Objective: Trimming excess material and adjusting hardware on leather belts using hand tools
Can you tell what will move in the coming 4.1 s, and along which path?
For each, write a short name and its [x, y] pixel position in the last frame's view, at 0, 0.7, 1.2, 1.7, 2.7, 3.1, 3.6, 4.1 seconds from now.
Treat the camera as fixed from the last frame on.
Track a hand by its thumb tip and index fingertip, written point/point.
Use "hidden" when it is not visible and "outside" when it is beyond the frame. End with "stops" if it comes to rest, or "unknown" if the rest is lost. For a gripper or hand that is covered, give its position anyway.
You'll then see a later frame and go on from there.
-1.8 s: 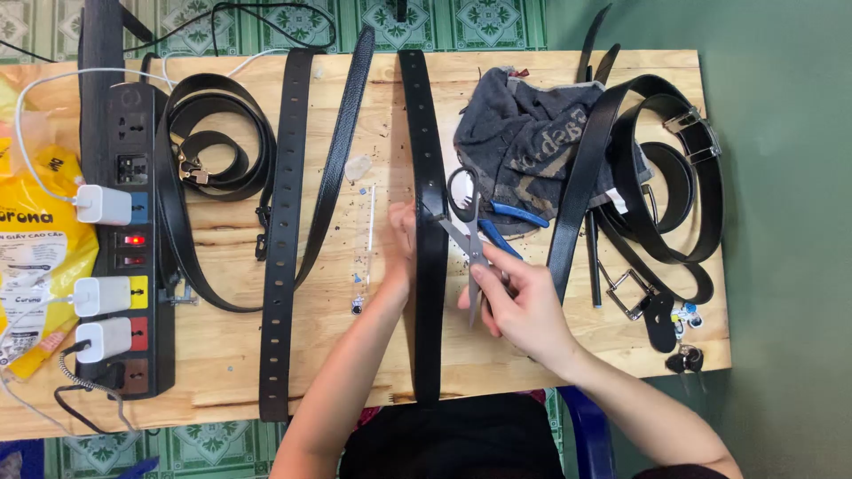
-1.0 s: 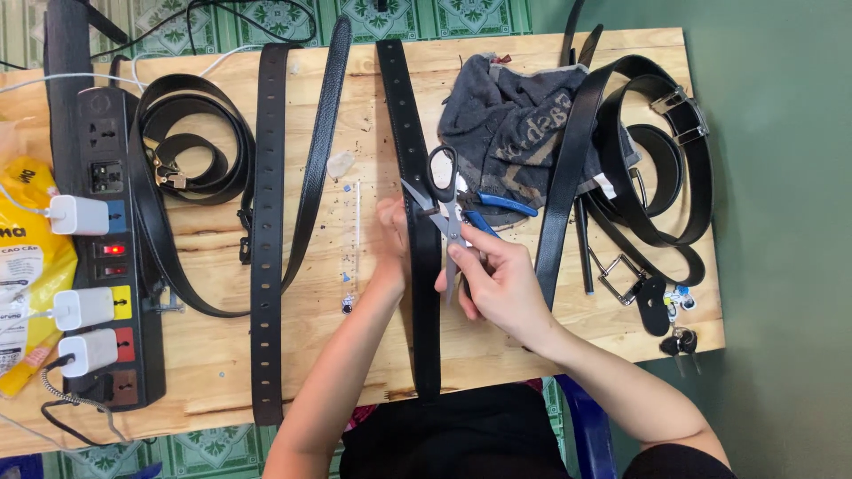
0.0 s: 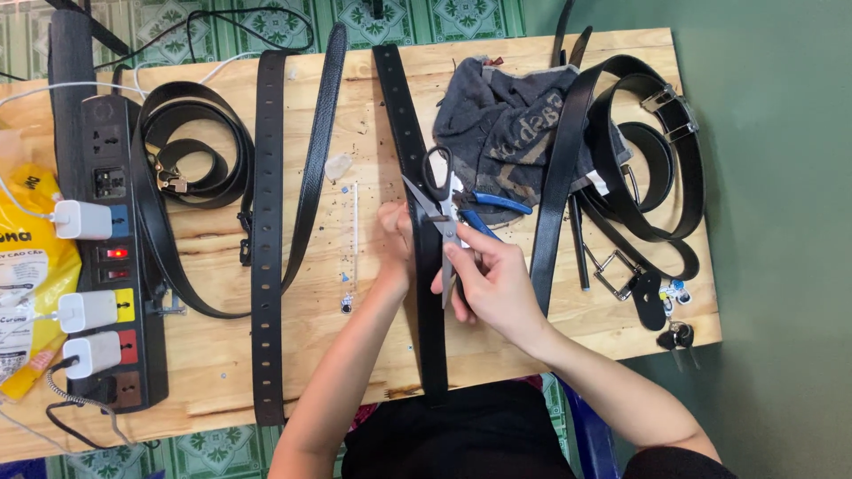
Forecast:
black-handled scissors: [446, 224] [449, 241] [457, 222] [456, 204] [438, 197] [436, 198] [445, 196] [432, 193]
left hand: [405, 214]/[413, 218] [390, 212]/[400, 209] [381, 215]/[402, 224] [413, 214]/[421, 211] [410, 212]/[419, 214] [408, 209]/[416, 209] [417, 204]/[421, 207] [411, 193]/[426, 201]
right hand: [447, 249]/[443, 220] [451, 264]/[446, 237] [469, 241]/[453, 219] [482, 218]/[456, 199] [463, 210]/[434, 195] [464, 208]/[435, 193] [470, 205]/[441, 189] [456, 197]/[426, 188]

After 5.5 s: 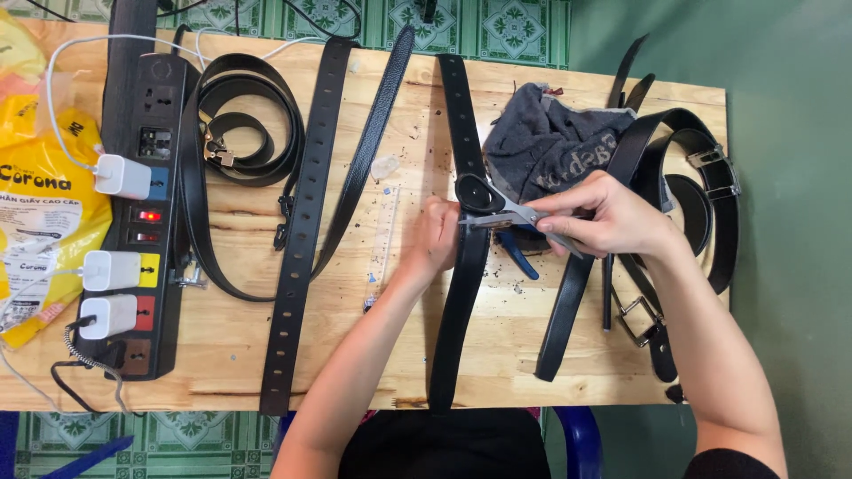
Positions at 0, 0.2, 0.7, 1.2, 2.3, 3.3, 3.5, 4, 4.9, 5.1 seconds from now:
black leather belt strap with punched holes: [474, 236] [468, 233] [469, 234] [475, 241] [473, 235] [471, 236] [462, 236] [446, 231] [450, 241] [450, 241]
black-handled scissors: [514, 216] [507, 209] [495, 209] [510, 220] [515, 235] [484, 232] [500, 207] [567, 164] [592, 165] [588, 172]
left hand: [454, 208]/[457, 230] [449, 205]/[453, 221] [455, 196]/[462, 217] [458, 217]/[455, 237] [467, 224]/[455, 248] [455, 229]/[452, 243] [451, 224]/[450, 231] [424, 204]/[434, 214] [434, 218]/[446, 221] [441, 218]/[453, 216]
right hand: [540, 226]/[519, 210] [535, 221]/[511, 203] [514, 221]/[488, 206] [528, 229]/[507, 208] [535, 251]/[523, 237] [505, 244]/[489, 227] [517, 227]/[507, 194] [556, 198]/[577, 156] [582, 190]/[590, 169] [589, 193]/[590, 164]

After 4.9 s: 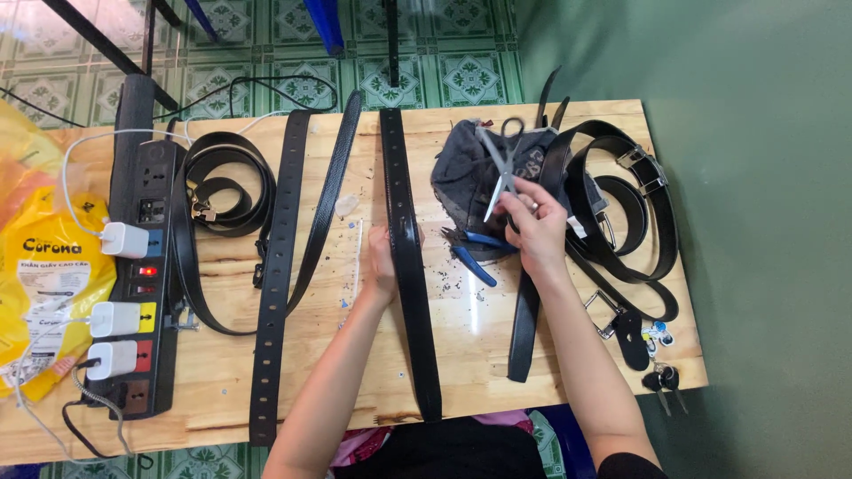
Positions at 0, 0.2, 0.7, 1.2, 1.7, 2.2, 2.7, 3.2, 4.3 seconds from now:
black leather belt strap with punched holes: [407, 258] [407, 258] [408, 259] [409, 259] [425, 256] [448, 255] [433, 252] [428, 251] [424, 250]
black-handled scissors: [507, 173] [509, 179] [501, 181] [513, 173] [495, 185] stops
screwdriver-like tool with yellow and red handle: hidden hidden hidden hidden [413, 244] [437, 245] [422, 233] [408, 228] [398, 224]
left hand: [389, 240]/[402, 242] [395, 239]/[407, 236] [396, 234]/[415, 235] [391, 234]/[408, 241] [422, 249]/[422, 240] [441, 247]/[439, 239] [425, 240]/[429, 225] [423, 227]/[428, 224] [418, 226]/[423, 228]
right hand: [506, 195]/[511, 177] [515, 198]/[512, 174] [493, 212]/[522, 183] [506, 195]/[545, 176] [491, 208]/[490, 202] [490, 213]/[478, 222] [452, 228]/[460, 232] [440, 238]/[442, 243] [452, 232]/[454, 235]

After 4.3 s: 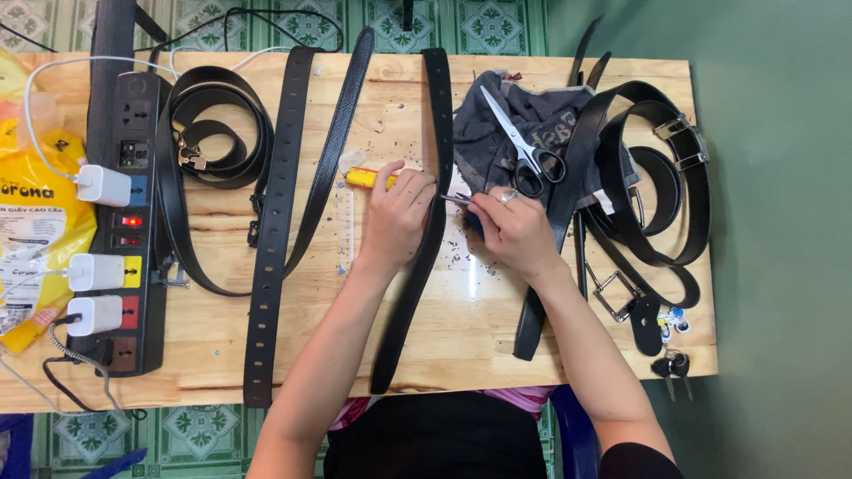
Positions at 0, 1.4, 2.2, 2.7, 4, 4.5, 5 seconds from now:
black leather belt strap with punched holes: [438, 218] [468, 226] [480, 221] [497, 224] [565, 217] [472, 226] [463, 218]
screwdriver-like tool with yellow and red handle: [410, 188] [418, 219] [420, 221] [459, 226] [371, 255] [423, 231] [431, 232]
left hand: [433, 191]/[438, 194] [460, 213]/[453, 216] [448, 205]/[470, 209] [462, 231]/[492, 219] [376, 255]/[389, 215] [430, 182]/[428, 165] [437, 197]/[449, 184]
right hand: [470, 201]/[473, 204] [479, 208]/[481, 223] [483, 218]/[467, 201] [503, 226]/[471, 216] [564, 190]/[546, 189] [475, 210]/[474, 217] [457, 213]/[459, 203]

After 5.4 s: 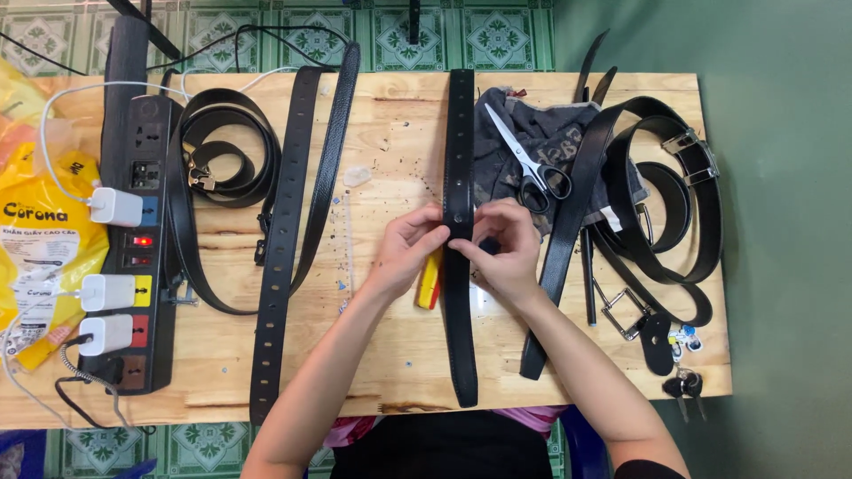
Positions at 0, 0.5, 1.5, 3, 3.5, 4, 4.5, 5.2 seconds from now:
left hand: [451, 228]/[455, 216] [443, 223]/[448, 220] [459, 236]/[461, 235] [463, 234]/[463, 223] [467, 241]/[465, 228] [472, 249]/[468, 231] [468, 244]/[467, 234] [459, 241]/[459, 230]
right hand: [454, 238]/[484, 209] [452, 231]/[463, 208] [456, 239]/[466, 216] [472, 228]/[474, 230] [483, 230]/[478, 235] [481, 235]/[474, 236] [485, 233]/[475, 231] [511, 246]/[506, 247]

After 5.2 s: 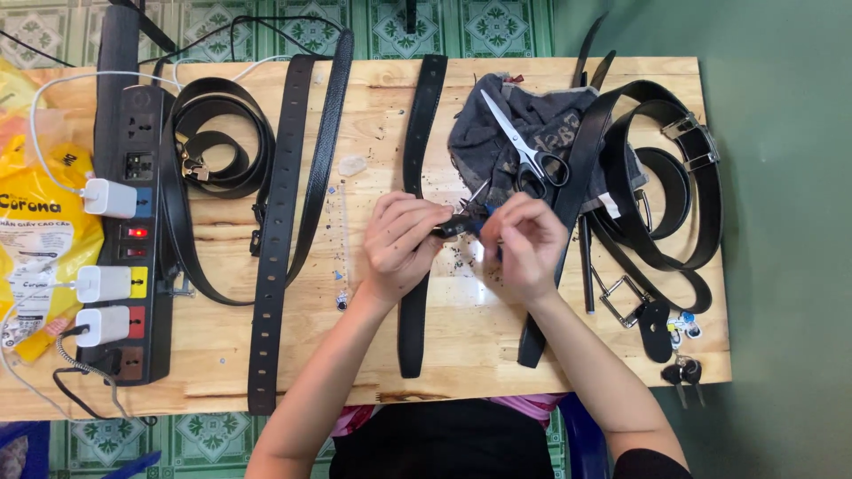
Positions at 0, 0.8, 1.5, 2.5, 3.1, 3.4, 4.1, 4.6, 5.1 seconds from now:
black leather belt strap with punched holes: [450, 226] [458, 229] [450, 218] [445, 224] [441, 229] [442, 229] [436, 228] [431, 224] [430, 213]
blue-handled cutting pliers: [493, 221] [493, 221] [493, 221] [493, 221] [493, 221] [493, 221] [475, 224] [469, 207] [435, 190]
left hand: [455, 225]/[454, 214] [447, 225]/[466, 227] [440, 208]/[451, 206] [451, 223]/[430, 165] [437, 208]/[437, 185] [436, 208]/[435, 181] [428, 202]/[430, 176] [437, 213]/[427, 167] [438, 210]/[437, 170]
right hand: [507, 230]/[503, 232] [468, 232]/[467, 237] [487, 239]/[486, 235] [459, 224]/[467, 194] [448, 229]/[467, 192] [447, 232]/[467, 188] [492, 255]/[507, 231] [512, 226]/[472, 195] [457, 222]/[467, 182]

